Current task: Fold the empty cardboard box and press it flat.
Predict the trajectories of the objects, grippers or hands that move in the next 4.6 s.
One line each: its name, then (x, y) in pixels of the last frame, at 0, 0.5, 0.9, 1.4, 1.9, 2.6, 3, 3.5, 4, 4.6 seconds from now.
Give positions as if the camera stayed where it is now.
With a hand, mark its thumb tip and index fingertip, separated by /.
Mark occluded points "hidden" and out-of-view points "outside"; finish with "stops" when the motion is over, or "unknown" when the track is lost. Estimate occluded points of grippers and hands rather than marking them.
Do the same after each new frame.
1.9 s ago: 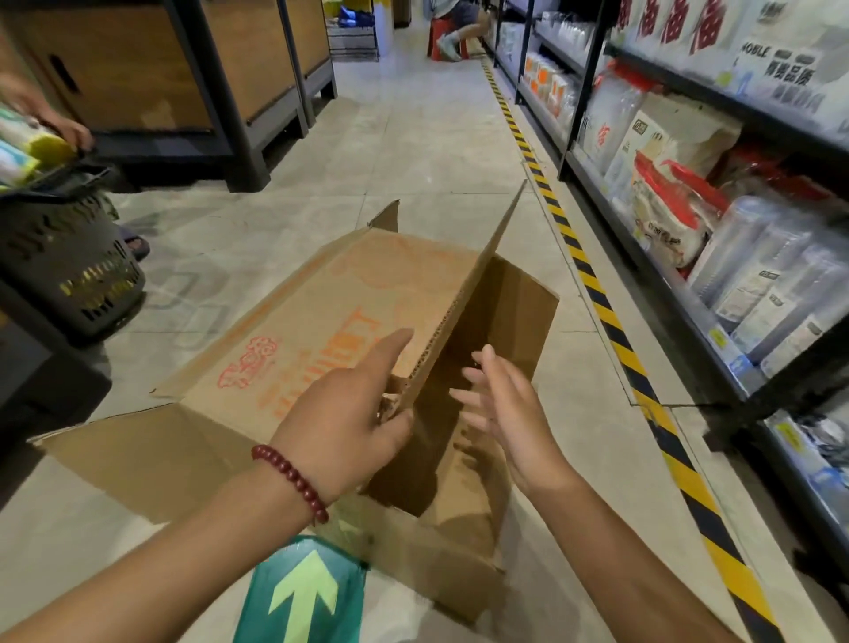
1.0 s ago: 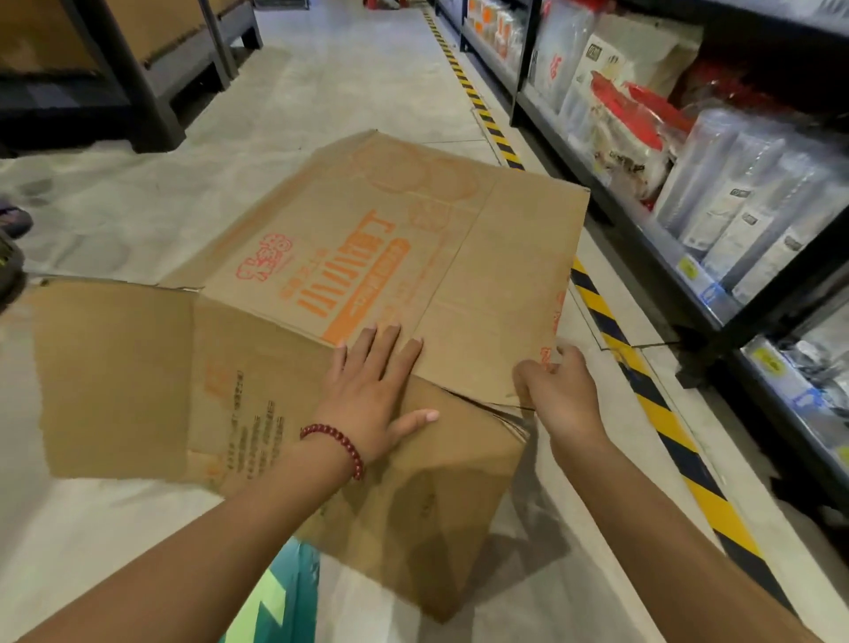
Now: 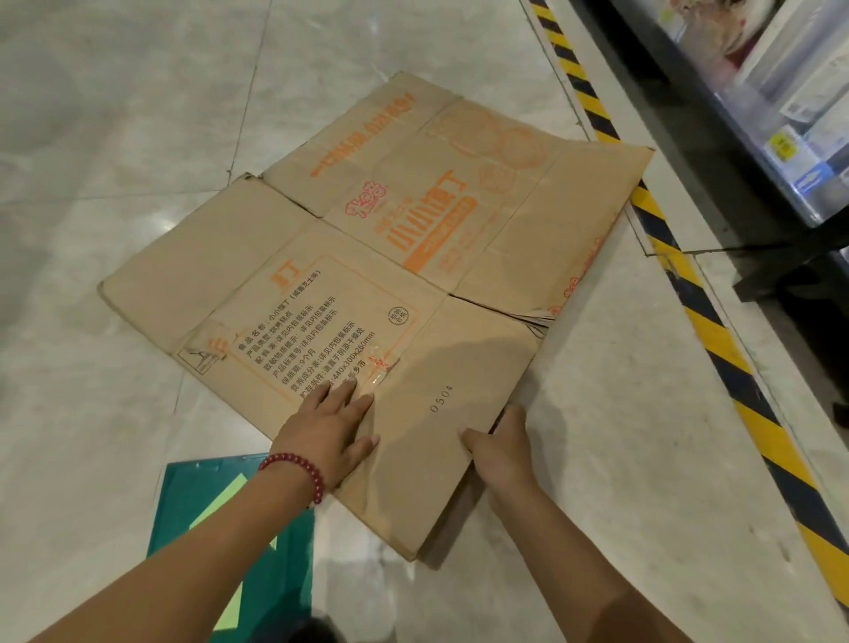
brown cardboard box with orange print: (378, 272) (388, 317) (383, 334) (393, 339) hidden hidden hidden hidden hidden hidden
left hand: (378, 429)/(370, 386) (374, 444)/(348, 388) (385, 558)/(355, 429) (396, 526)/(358, 430) unknown
right hand: (461, 430)/(480, 412) (588, 440)/(581, 399) (561, 460)/(615, 413) (555, 436)/(583, 389) unknown

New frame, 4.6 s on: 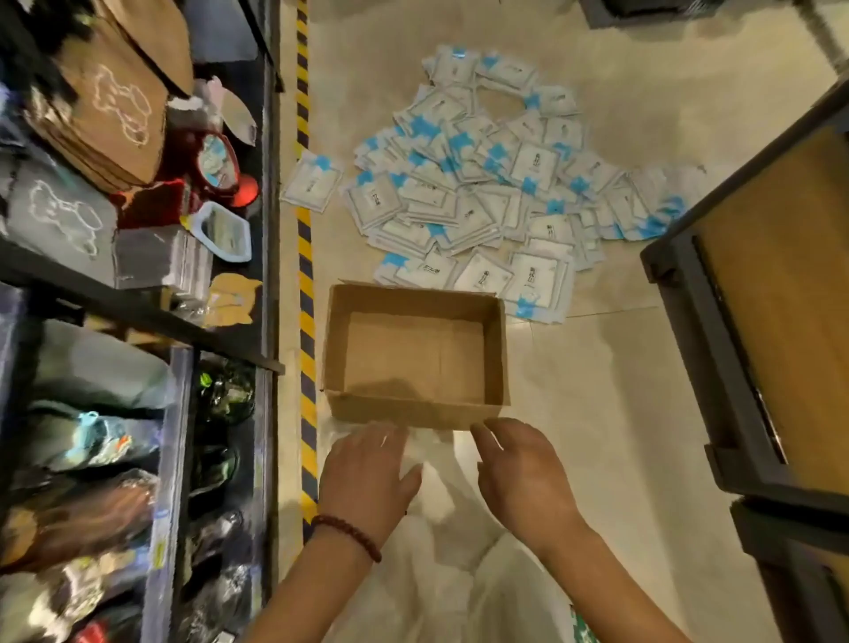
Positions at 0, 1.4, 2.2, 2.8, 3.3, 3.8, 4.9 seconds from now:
yellow chicken cake cardboard box: (415, 354) (410, 362) (409, 390) (412, 396) (410, 409) (410, 426) (427, 404)
left hand: (420, 465)/(404, 449) (410, 415)/(400, 405) (411, 461)/(401, 433) (413, 455)/(404, 421) (414, 468)/(407, 439) (406, 482)/(399, 457) (385, 379)/(406, 360)
right hand: (498, 485)/(481, 435) (435, 418)/(443, 408) (476, 455)/(494, 453) (479, 436)/(489, 434) (471, 419)/(481, 413) (452, 393)/(450, 385) (485, 389)/(471, 368)

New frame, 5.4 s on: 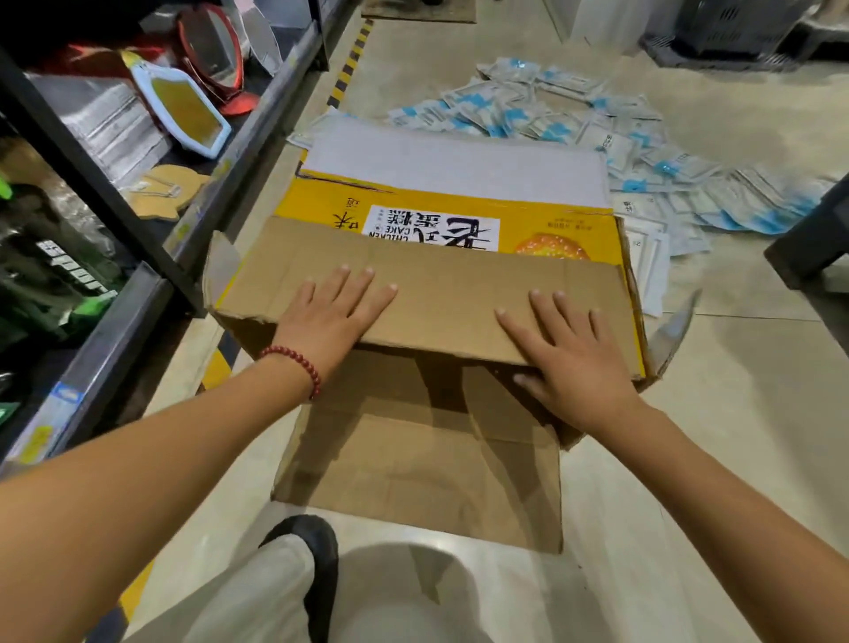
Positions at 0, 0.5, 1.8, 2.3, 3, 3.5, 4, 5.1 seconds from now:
yellow chicken cake cardboard box: (438, 318) (430, 322) (414, 339) (421, 328) (421, 341) (369, 356) (317, 363) (358, 319)
left hand: (331, 326)/(394, 271) (349, 333)/(385, 269) (403, 301)/(440, 215) unknown
right hand: (518, 377)/(502, 309) (537, 310)/(586, 273) (602, 341)/(637, 314) (678, 367)/(638, 325) (616, 366)/(615, 393) (554, 379)/(569, 408) (533, 341)/(534, 350) (521, 321)/(563, 317)

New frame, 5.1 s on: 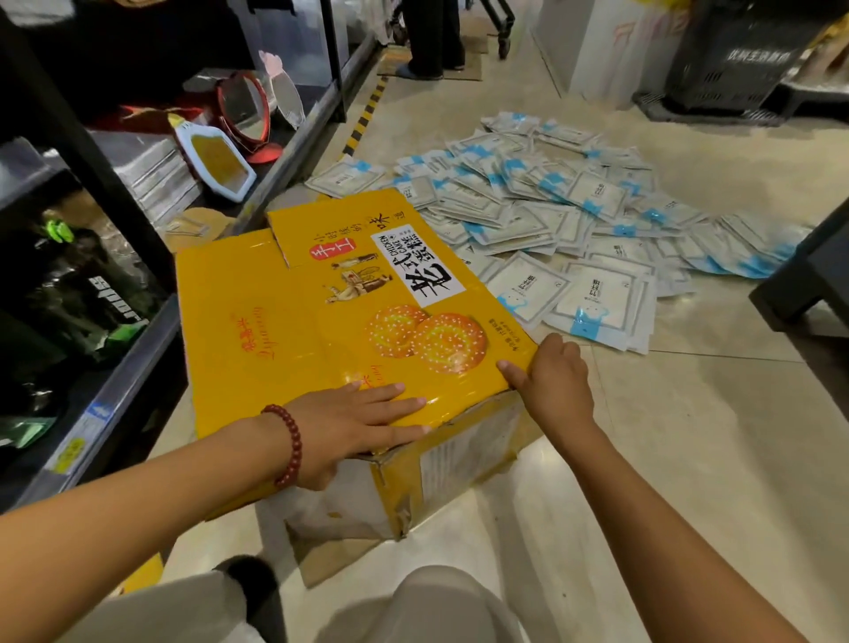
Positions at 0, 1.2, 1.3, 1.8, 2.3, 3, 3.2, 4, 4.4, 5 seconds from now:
yellow chicken cake cardboard box: (358, 351) (270, 359) (271, 358) (264, 362) (278, 362) (276, 349) (268, 361) (254, 348) (292, 441) (308, 425)
left hand: (340, 460)/(427, 422) (290, 471)/(327, 372) (291, 462)/(322, 367) (253, 277)/(242, 236) (322, 381)/(317, 346) (322, 400)/(305, 344) (295, 413)/(299, 357) (348, 325)/(327, 262) (387, 499)/(402, 418) (283, 515)/(310, 436)
right hand: (501, 357)/(540, 354) (371, 409)/(388, 419) (372, 419)/(457, 396) (323, 496)/(263, 441) (378, 422)/(406, 432) (388, 264)/(398, 295) (392, 253)/(397, 286) (413, 273)/(399, 293) (433, 388)/(429, 347) (470, 372)/(486, 358)

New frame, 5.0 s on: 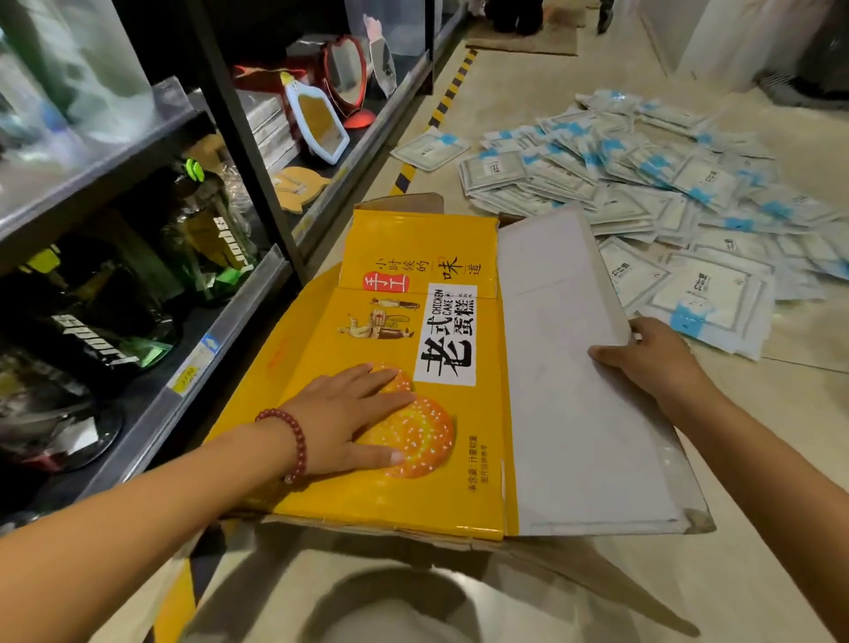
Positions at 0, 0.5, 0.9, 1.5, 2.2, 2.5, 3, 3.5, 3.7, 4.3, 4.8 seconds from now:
yellow chicken cake cardboard box: (418, 378) (418, 444) (410, 470) (408, 456) (410, 448) (409, 461) (407, 479) (407, 488) (405, 488) (460, 400) hidden
left hand: (402, 457)/(416, 389) (435, 451)/(429, 385) (404, 533)/(413, 470) (430, 440)/(433, 400) (379, 393)/(370, 362) (341, 433)/(323, 396) (296, 490)/(242, 463) (276, 487)/(252, 491) (288, 475)/(269, 482) (145, 185)/(23, 178) unknown
right hand: (590, 346)/(605, 334) (563, 418)/(599, 409) (564, 522)/(580, 526) (476, 479)/(489, 447) (478, 488)/(492, 484) (485, 482)/(498, 449) (504, 532)/(571, 512) (549, 533)/(574, 525) (545, 523)/(560, 518) outside unknown

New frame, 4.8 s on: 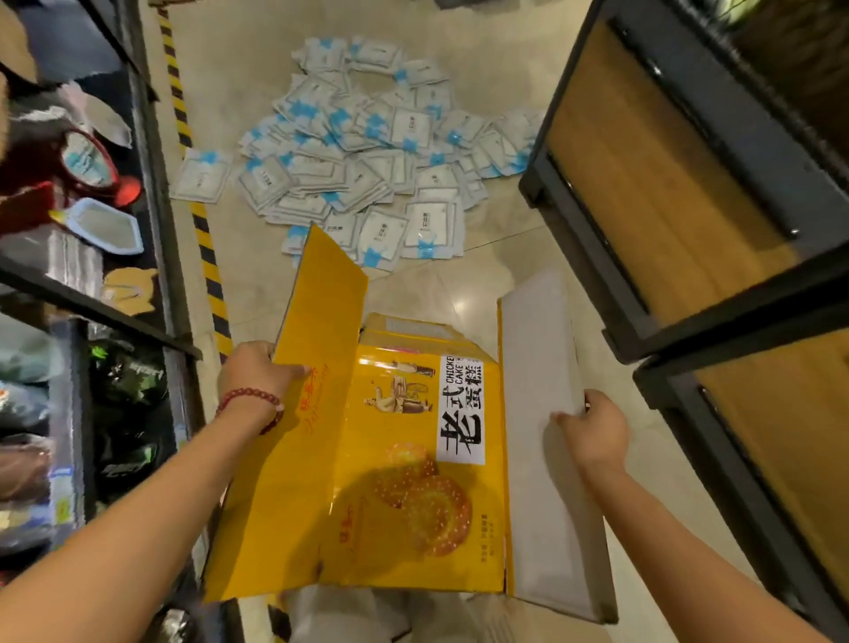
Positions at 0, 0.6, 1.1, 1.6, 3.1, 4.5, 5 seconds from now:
yellow chicken cake cardboard box: (418, 444) (529, 463) outside outside outside outside outside
left hand: (308, 362)/(283, 373) (502, 316)/(490, 309) (760, 622)/(756, 613) outside outside outside outside
right hand: (561, 411)/(567, 411) (684, 601)/(693, 602) outside outside outside outside outside

